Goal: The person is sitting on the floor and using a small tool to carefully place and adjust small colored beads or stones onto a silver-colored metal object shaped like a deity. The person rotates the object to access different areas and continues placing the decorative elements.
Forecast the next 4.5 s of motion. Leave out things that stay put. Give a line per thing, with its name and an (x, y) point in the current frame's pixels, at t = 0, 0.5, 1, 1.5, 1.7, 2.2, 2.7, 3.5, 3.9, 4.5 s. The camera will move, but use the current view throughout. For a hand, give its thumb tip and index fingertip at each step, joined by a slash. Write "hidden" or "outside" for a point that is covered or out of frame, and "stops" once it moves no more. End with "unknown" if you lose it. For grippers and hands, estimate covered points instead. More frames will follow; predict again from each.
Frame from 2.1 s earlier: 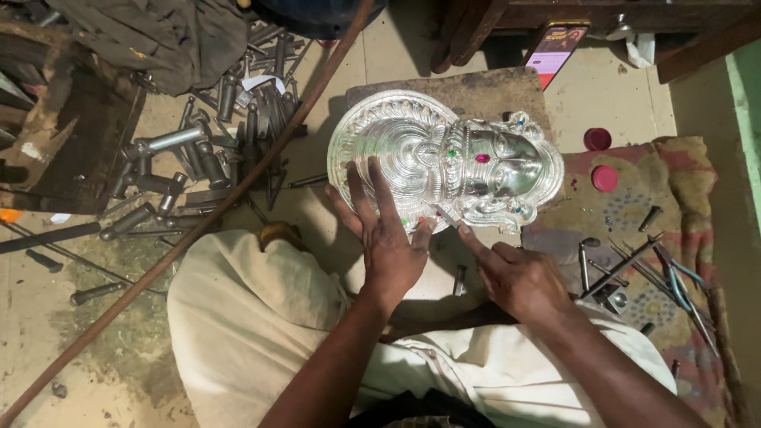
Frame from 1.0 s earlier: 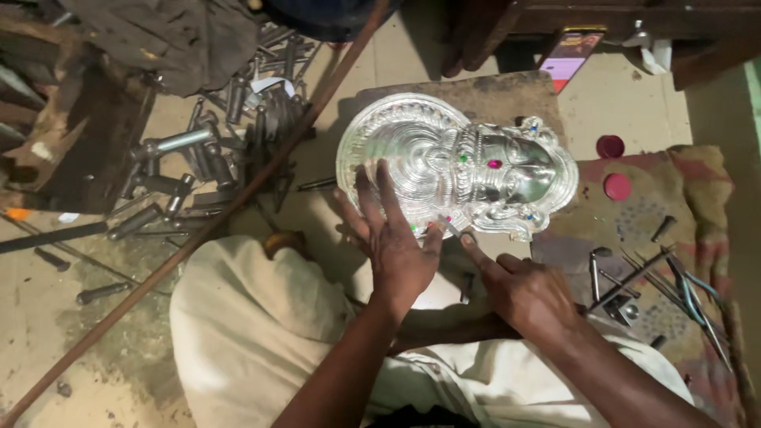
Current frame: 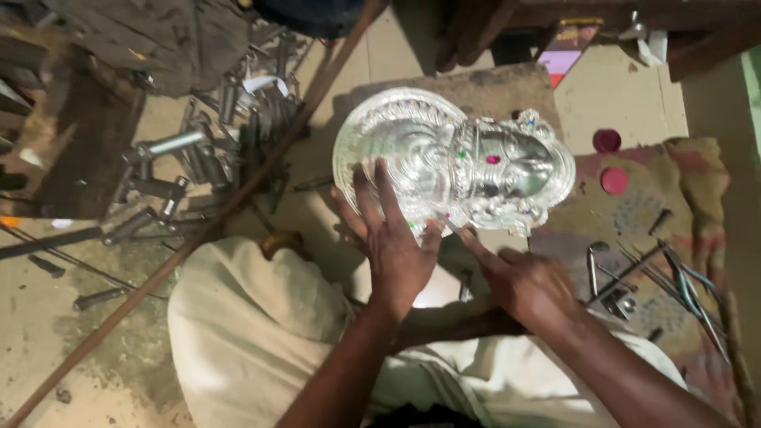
silver deity face mask: (452, 160) (457, 170) (462, 172) (458, 165) (460, 169) (466, 169) (463, 163) (474, 164) (475, 164) (480, 167)
small flat metal file: (459, 232) (467, 240) (504, 241) (473, 229) (465, 234) (473, 237) (475, 242) (487, 235) (484, 237) (487, 244)
left hand: (440, 232)/(385, 170) (442, 229)/(387, 167) (442, 230)/(385, 168) (444, 233)/(390, 167) (446, 232)/(390, 167) (444, 235)/(391, 171) (445, 232)/(389, 167) (469, 222)/(459, 210) (463, 227)/(462, 219) (463, 220)/(462, 219)
right hand: (503, 280)/(471, 240) (498, 279)/(472, 240) (519, 265)/(502, 237) (507, 271)/(485, 235) (502, 276)/(475, 241) (515, 287)/(480, 236) (512, 284)/(489, 249) (507, 257)/(491, 232) (498, 254)/(483, 233) (507, 267)/(490, 239)

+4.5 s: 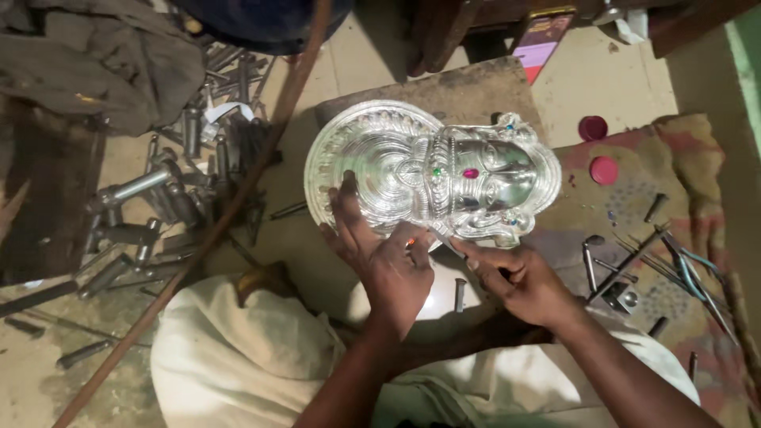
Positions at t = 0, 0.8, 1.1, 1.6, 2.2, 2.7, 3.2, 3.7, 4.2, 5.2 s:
silver deity face mask: (430, 174) (415, 169) (408, 168) (402, 169) (404, 170) (394, 170) (401, 171) (391, 171) stops
small flat metal file: (453, 246) (446, 231) (437, 226) (443, 226) (453, 227) (441, 230) (449, 229) (429, 230) (448, 230) (435, 229)
left hand: (423, 230)/(420, 231) (427, 228)/(408, 228) (428, 231)/(405, 219) (409, 226)/(401, 211) (408, 224)/(401, 207) (405, 222)/(397, 205) (407, 226)/(399, 211) (407, 226)/(399, 214) stops
right hand: (476, 266)/(455, 241) (473, 250)/(445, 228) (465, 244)/(435, 221) (469, 249)/(445, 222) (476, 249)/(450, 221) (481, 269)/(436, 227) (486, 272)/(442, 222) (474, 263)/(419, 222) (493, 298)/(444, 221) (478, 262)/(430, 222)

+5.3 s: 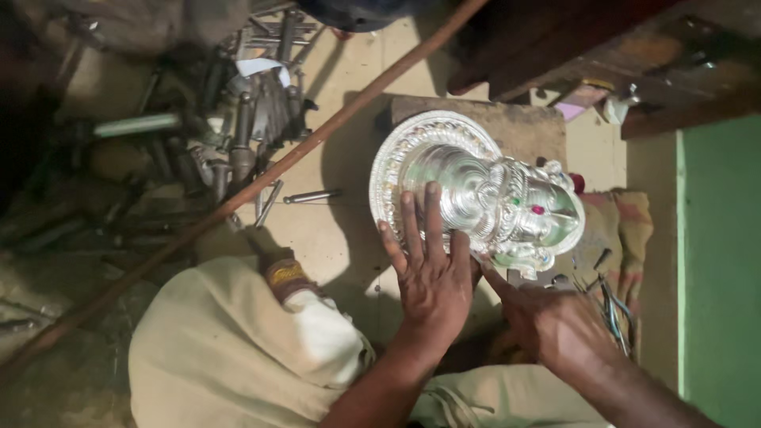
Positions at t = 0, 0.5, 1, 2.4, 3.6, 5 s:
left hand: (464, 249)/(453, 240) (476, 256)/(454, 239) (476, 257)/(459, 242) (475, 259)/(455, 241) (475, 263)/(455, 238) (464, 252)/(453, 233)
right hand: (507, 342)/(486, 262) (512, 294)/(494, 263) (512, 286)/(493, 267) (511, 283)/(491, 263) (509, 283)/(481, 255) (512, 300)/(482, 254)

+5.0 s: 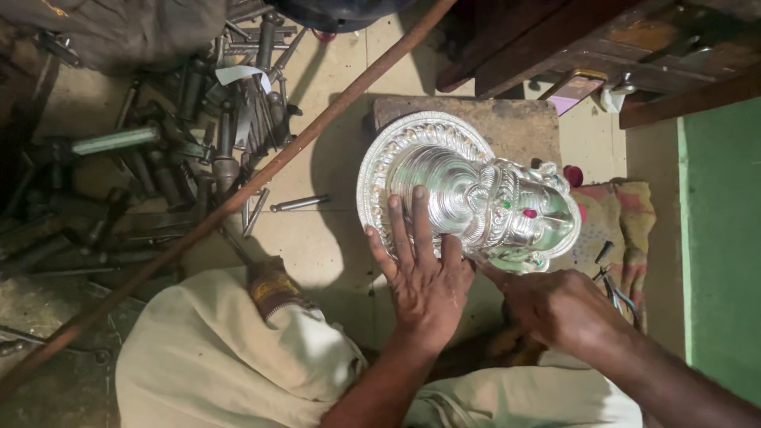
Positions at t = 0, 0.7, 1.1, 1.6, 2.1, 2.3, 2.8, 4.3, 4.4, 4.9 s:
silver deity face mask: (466, 196) (471, 194) (464, 187) (472, 192) (460, 199) (477, 201) (469, 235) (489, 249) stops
small flat metal file: (480, 263) (481, 260) (477, 254) (479, 257) (616, 280) (584, 308) (554, 306) (471, 319) stops
left hand: (462, 256)/(450, 238) (460, 255)/(445, 235) (463, 252)/(449, 233) (458, 247)/(447, 234) (469, 254)/(439, 243) (462, 254)/(426, 228) (379, 169)/(376, 158) (500, 293)/(489, 292) (503, 291)/(493, 287) (502, 297)/(490, 290)
right hand: (515, 303)/(482, 257) (507, 289)/(474, 250) (514, 292)/(476, 260) (511, 287)/(474, 246) (620, 299)/(620, 271) (585, 302)/(587, 288) (562, 291)/(580, 274) (473, 317)/(477, 292) (474, 317)/(477, 293) (476, 327)/(484, 302)

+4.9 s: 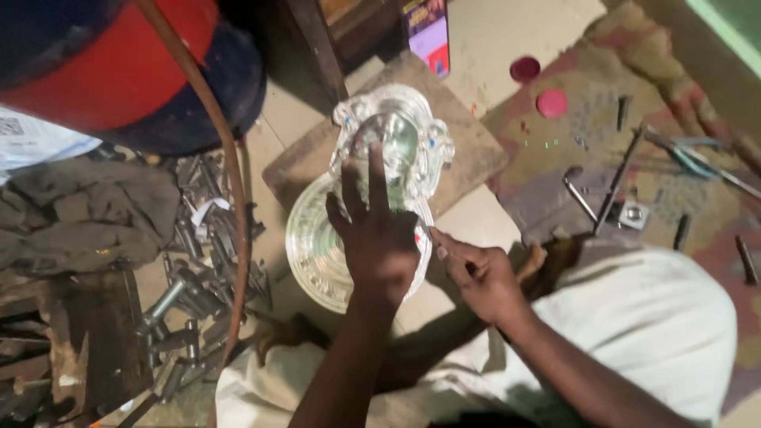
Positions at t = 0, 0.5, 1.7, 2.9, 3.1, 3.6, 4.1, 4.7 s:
silver deity face mask: (370, 197) (368, 200) (362, 178) (363, 184) (363, 185) (363, 180) stops
small flat metal file: (438, 244) (436, 239) (440, 222) (435, 210) (432, 219) (431, 213) (421, 214) (431, 217)
left hand: (416, 217)/(408, 218) (416, 215)/(405, 220) (409, 210)/(403, 208) (407, 217)/(387, 147) (405, 211)/(386, 145) (406, 207)/(388, 142) (406, 211)/(383, 149) (407, 206)/(386, 147)
right hand: (446, 247)/(434, 224) (448, 247)/(439, 235) (457, 240)/(443, 231) (455, 219)/(422, 204) (477, 232)/(424, 216) (469, 220)/(414, 210) (460, 215)/(417, 214) (469, 221)/(424, 213)

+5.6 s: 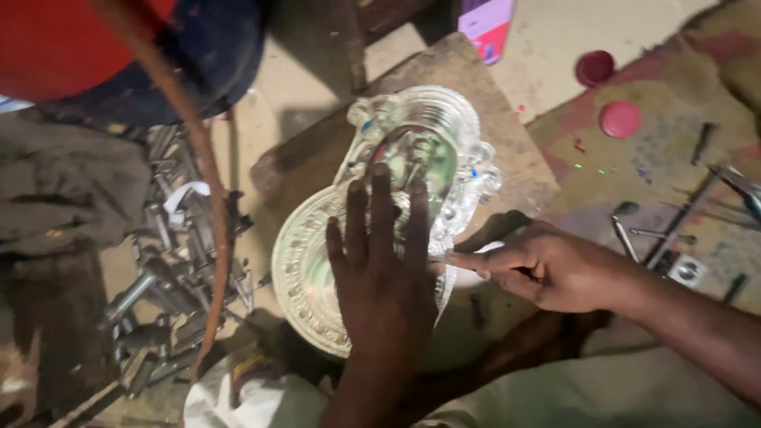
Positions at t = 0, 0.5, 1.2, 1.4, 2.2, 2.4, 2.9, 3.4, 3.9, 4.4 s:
silver deity face mask: (382, 219) (382, 220) (382, 225) (380, 226) (389, 246) (389, 245) (388, 240) (381, 227) (378, 226) (358, 232)
small flat metal file: (461, 263) (520, 266) (463, 289) (461, 291) (467, 307) (468, 310) (463, 296) (470, 286) (473, 284) (514, 86)
left hand: (438, 262)/(424, 188) (431, 263)/(422, 189) (423, 259)/(416, 192) (425, 261)/(418, 194) (439, 273)/(428, 197) (435, 276)/(426, 203) (441, 273)/(427, 203) (421, 264)/(421, 199) (421, 255)/(412, 192) (373, 382)/(350, 367)
right hand: (511, 287)/(444, 261) (545, 288)/(528, 280) (477, 311)/(463, 282) (482, 315)/(464, 302) (481, 317)/(466, 286) (479, 316)/(463, 284) (483, 319)/(466, 291) (484, 308)/(477, 275) (483, 298)/(478, 265) (507, 121)/(514, 99)

